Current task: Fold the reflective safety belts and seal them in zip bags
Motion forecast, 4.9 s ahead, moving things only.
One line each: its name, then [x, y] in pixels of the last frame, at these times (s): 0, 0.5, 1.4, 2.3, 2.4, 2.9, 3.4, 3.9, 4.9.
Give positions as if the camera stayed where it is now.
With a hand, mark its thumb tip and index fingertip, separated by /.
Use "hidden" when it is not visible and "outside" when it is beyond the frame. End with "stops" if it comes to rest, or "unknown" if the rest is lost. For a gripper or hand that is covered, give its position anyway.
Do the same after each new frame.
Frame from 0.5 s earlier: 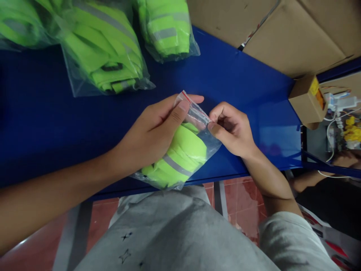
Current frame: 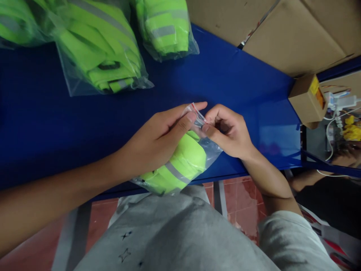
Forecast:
zip bag with folded neon reflective belt: [180, 157] [182, 160] [176, 166] [167, 105] [182, 125] [232, 78] [226, 70] [235, 64] [235, 64]
zip bag with folded neon reflective belt: [165, 23] [165, 23] [165, 23] [165, 23] [165, 23] [165, 23] [165, 23] outside [197, 91]
left hand: [198, 111]/[206, 106] [201, 119]/[202, 117] [201, 124]/[198, 129] [114, 7]/[138, 42] [154, 54]/[163, 63] [176, 98]/[164, 38] [181, 113]/[193, 76] [160, 78]/[167, 59] [174, 84]/[170, 82]
right hand: [202, 127]/[208, 130] [200, 130]/[203, 131] [198, 134]/[198, 130] [213, 118]/[202, 113] [194, 145]/[191, 132] [261, 78]/[249, 79] [235, 84]/[244, 68] [149, 8]/outside [210, 108]/[204, 71]

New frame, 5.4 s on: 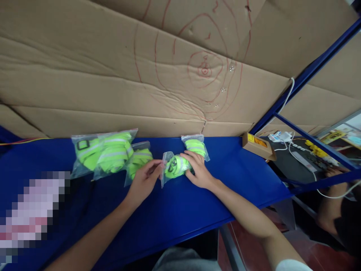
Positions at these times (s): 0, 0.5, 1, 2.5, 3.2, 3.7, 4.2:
left hand: [165, 165]/[165, 165] [165, 165]/[166, 165] [165, 165]/[166, 166] [168, 168]/[167, 171] [175, 176]/[173, 176] [178, 178]/[172, 183] [177, 177]/[171, 182]
right hand: [187, 170]/[181, 156] [187, 171]/[180, 156] [187, 170]/[179, 157] [187, 168]/[180, 164] [171, 183]/[175, 179] [176, 178]/[178, 182] [179, 174]/[182, 179]

